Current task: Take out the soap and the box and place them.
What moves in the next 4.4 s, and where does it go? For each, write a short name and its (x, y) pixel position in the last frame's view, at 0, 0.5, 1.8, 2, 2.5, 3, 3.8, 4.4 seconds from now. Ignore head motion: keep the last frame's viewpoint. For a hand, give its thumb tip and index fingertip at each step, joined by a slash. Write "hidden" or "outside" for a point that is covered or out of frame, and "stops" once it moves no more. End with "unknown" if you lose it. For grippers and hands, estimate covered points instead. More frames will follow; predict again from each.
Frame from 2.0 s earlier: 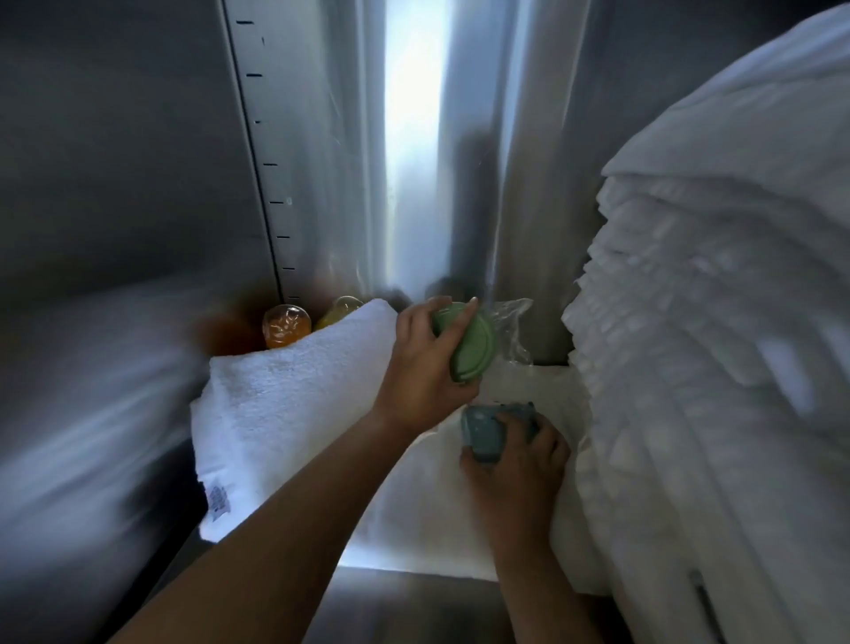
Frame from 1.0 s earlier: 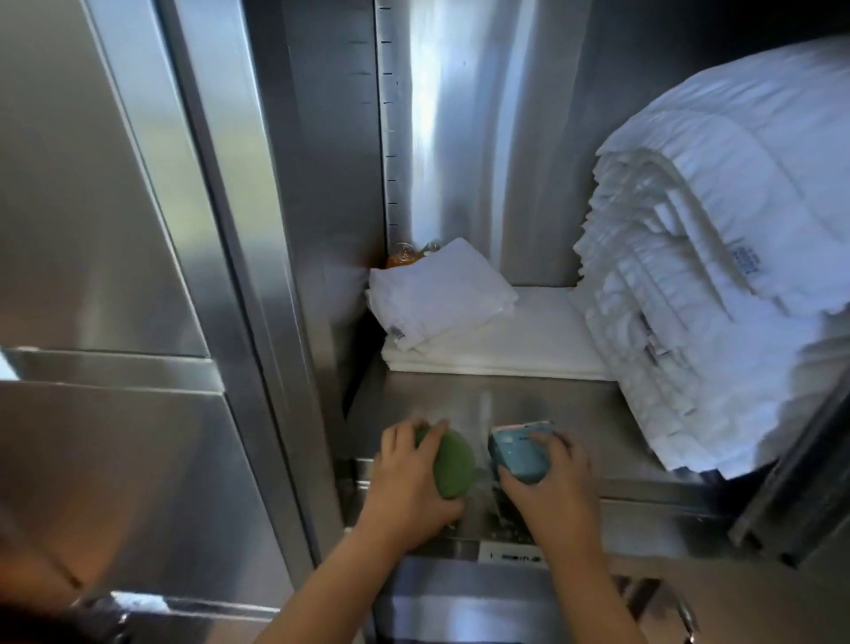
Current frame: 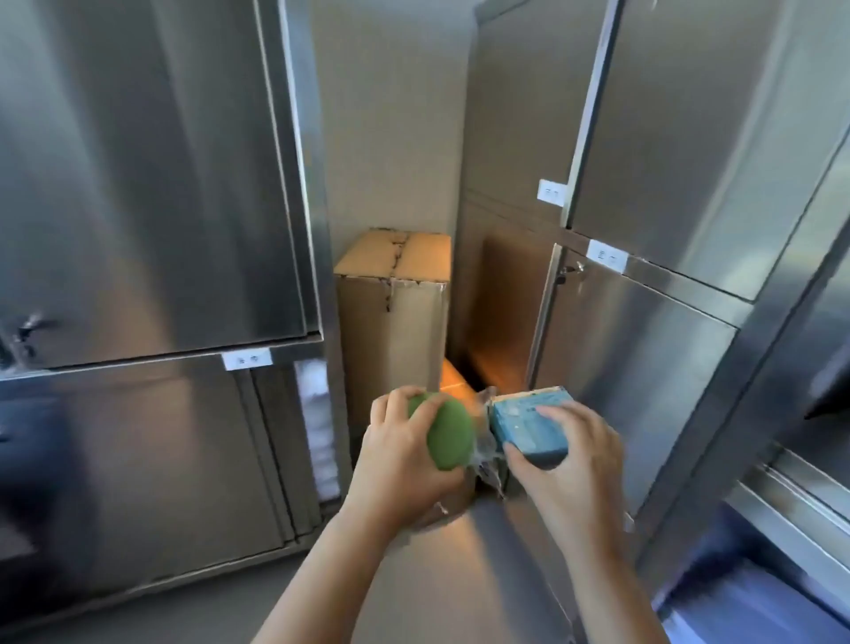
green round soap tub in plastic wrap: (445, 430) outside outside outside outside outside stops
small light blue box: (531, 422) (85, 403) outside outside outside outside outside outside
left hand: (461, 465)/(447, 391) (7, 447)/outside outside outside outside stops
right hand: (507, 453)/(537, 415) (68, 441)/(103, 394) outside outside outside outside outside outside

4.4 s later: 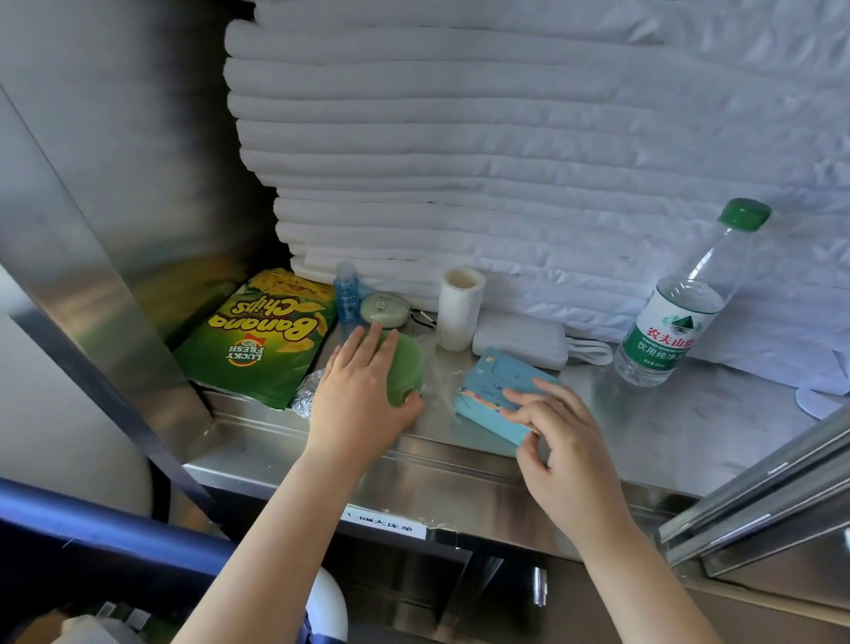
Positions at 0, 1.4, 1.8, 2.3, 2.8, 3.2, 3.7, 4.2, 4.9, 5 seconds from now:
green round soap tub in plastic wrap: (400, 368) (376, 390) (379, 393) (391, 379) (403, 382) (441, 389) (434, 390) (415, 386) (396, 367) (386, 360)
small light blue box: (503, 394) (519, 400) stops
left hand: (416, 387)/(391, 324) (362, 454)/(336, 394) (366, 438)/(341, 387) (362, 413)/(353, 376) (360, 401)/(372, 359) (419, 402)/(412, 359) (401, 386)/(411, 360) (395, 384)/(398, 361) (368, 409)/(383, 373) (356, 401)/(370, 366)
right hand: (530, 432)/(510, 420) (345, 400)/(356, 327) (355, 407)/(351, 341) (379, 416)/(422, 356) (402, 401)/(397, 333) (441, 424)/(452, 359) (439, 423)/(452, 367) (445, 404)/(451, 380) (454, 403)/(414, 373) (448, 394)/(400, 359)

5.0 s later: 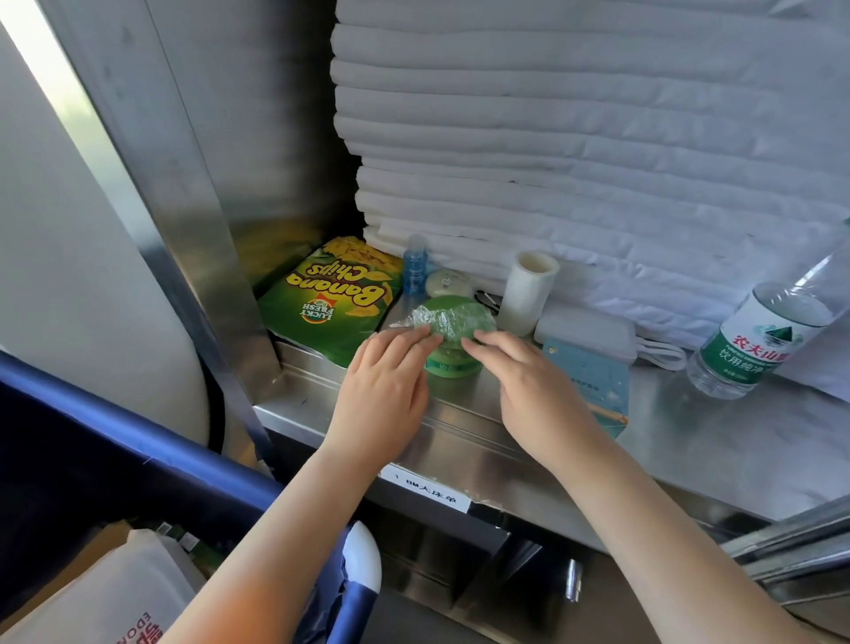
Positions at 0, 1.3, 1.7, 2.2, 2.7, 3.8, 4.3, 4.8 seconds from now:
green round soap tub in plastic wrap: (452, 333) (414, 305) stops
small light blue box: (590, 384) (590, 384) (590, 384) (562, 384) (489, 349) (482, 337) stops
left hand: (418, 369)/(435, 337) (374, 327)/(389, 301) (447, 388)/(459, 358) (452, 410)/(464, 384) (446, 413)/(444, 384) (455, 427)/(457, 390) (492, 524)/(476, 460) outside
right hand: (509, 375)/(465, 334) (471, 350)/(428, 304) (582, 399)/(591, 348) (581, 418)/(582, 381) (508, 375)/(510, 342) (539, 431)/(550, 394) (606, 618)/(622, 543) unknown

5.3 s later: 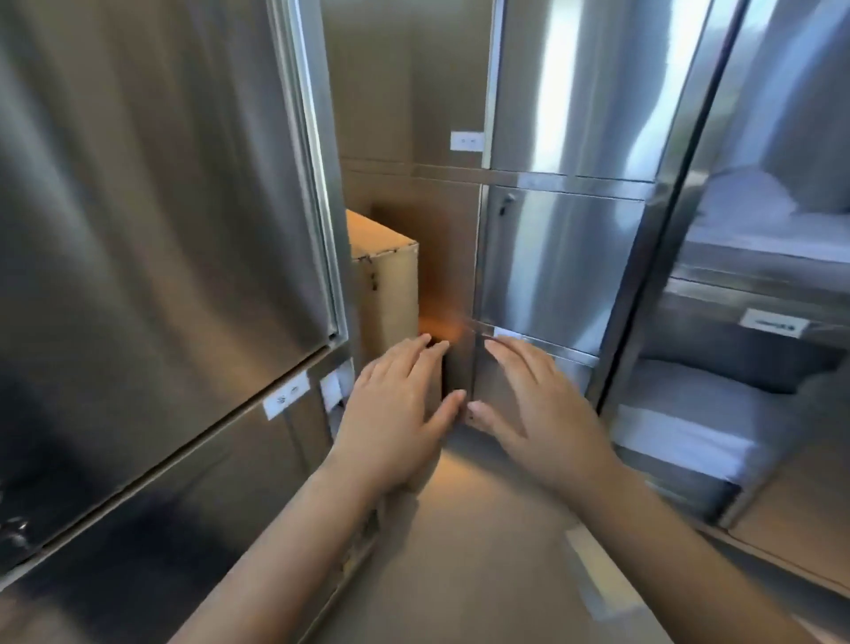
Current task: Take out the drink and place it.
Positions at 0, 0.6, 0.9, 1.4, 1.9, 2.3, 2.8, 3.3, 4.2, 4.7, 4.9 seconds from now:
orange drink bottle: hidden hidden hidden (692, 176) (692, 176) (692, 176) (692, 176) (692, 176) (697, 175) (701, 167) (706, 162)
yellow drink bottle: hidden hidden hidden hidden (717, 172) (717, 172) (717, 172) (717, 172) (711, 178) (722, 164) (729, 157)
left hand: (461, 388)/(449, 335) (647, 303)/(645, 270) (716, 290)/(717, 259) (784, 252)/(778, 232) (759, 228)/(755, 209) (753, 193)/(747, 173) (729, 177)/(721, 165) (717, 181)/(708, 179) (700, 179)/(688, 162) (704, 170)/(694, 160) (713, 164)/(702, 157)
right hand: (468, 398)/(483, 338) (674, 304)/(699, 278) (739, 286)/(766, 268) (822, 247)/(840, 228) (789, 229)/(808, 213) (766, 192)/(775, 176) (746, 169)/(746, 157) (729, 171)/(730, 166) (717, 173)/(722, 168) (720, 166)/(730, 153) (725, 158)/(737, 149)

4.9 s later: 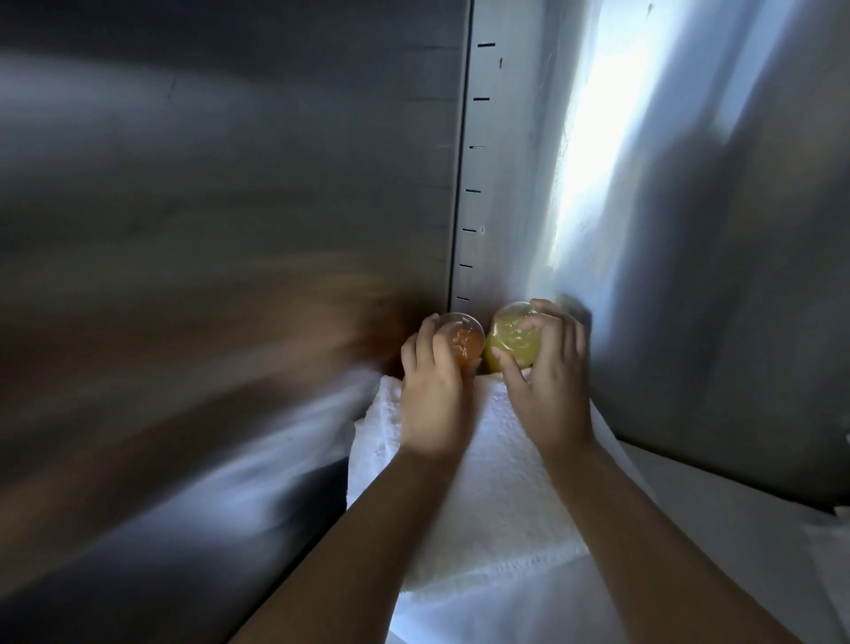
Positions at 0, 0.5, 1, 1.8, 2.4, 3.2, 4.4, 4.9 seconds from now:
orange drink bottle: (461, 344) (448, 327) outside hidden hidden hidden hidden hidden
yellow drink bottle: (514, 339) (527, 326) (491, 633) hidden hidden hidden hidden hidden
left hand: (472, 355)/(451, 327) (456, 342)/(442, 317) (357, 574)/(322, 540) unknown
right hand: (500, 344)/(524, 324) (511, 334)/(540, 329) (428, 596)/(488, 489) unknown

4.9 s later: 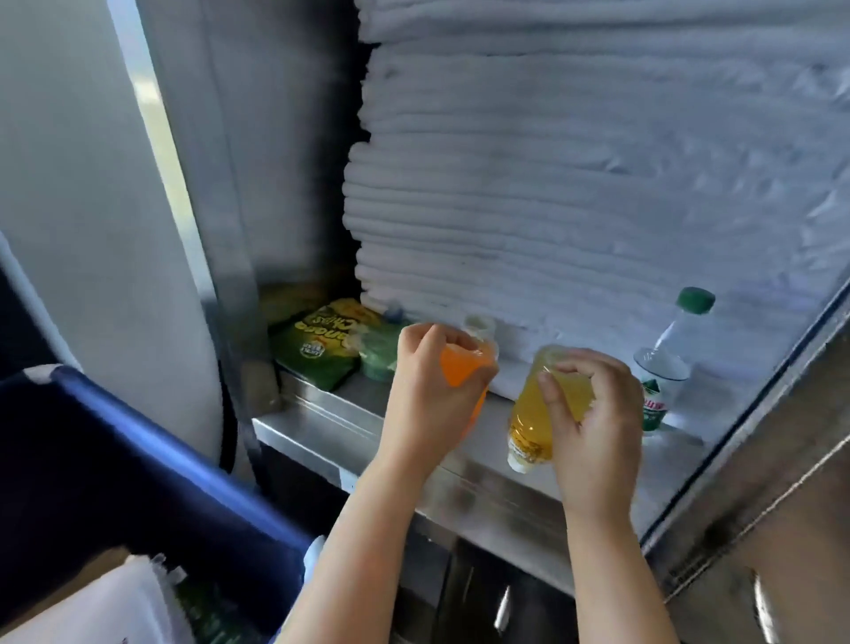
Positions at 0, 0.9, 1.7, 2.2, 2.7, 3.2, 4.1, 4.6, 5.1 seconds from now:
orange drink bottle: (465, 376) (485, 375) (476, 376) (464, 363) (455, 367) stops
yellow drink bottle: (545, 409) (551, 402) (563, 403) (561, 404) (568, 418) (568, 438) (560, 435) (556, 424) (559, 423)
left hand: (497, 366)/(478, 349) (512, 382)/(504, 345) (496, 414)/(467, 349) (498, 382)/(471, 312) (539, 389)/(596, 367) (514, 403)/(554, 392) (527, 476)/(525, 411) (524, 503)/(528, 441) (522, 504)/(529, 443)
right hand: (542, 371)/(555, 366) (552, 377)/(565, 369) (536, 432)/(580, 400) (522, 427)/(575, 398) (544, 440)/(590, 402) (577, 471)/(590, 409) (604, 453)/(596, 404) (563, 425)/(556, 368) (592, 377)/(575, 354)

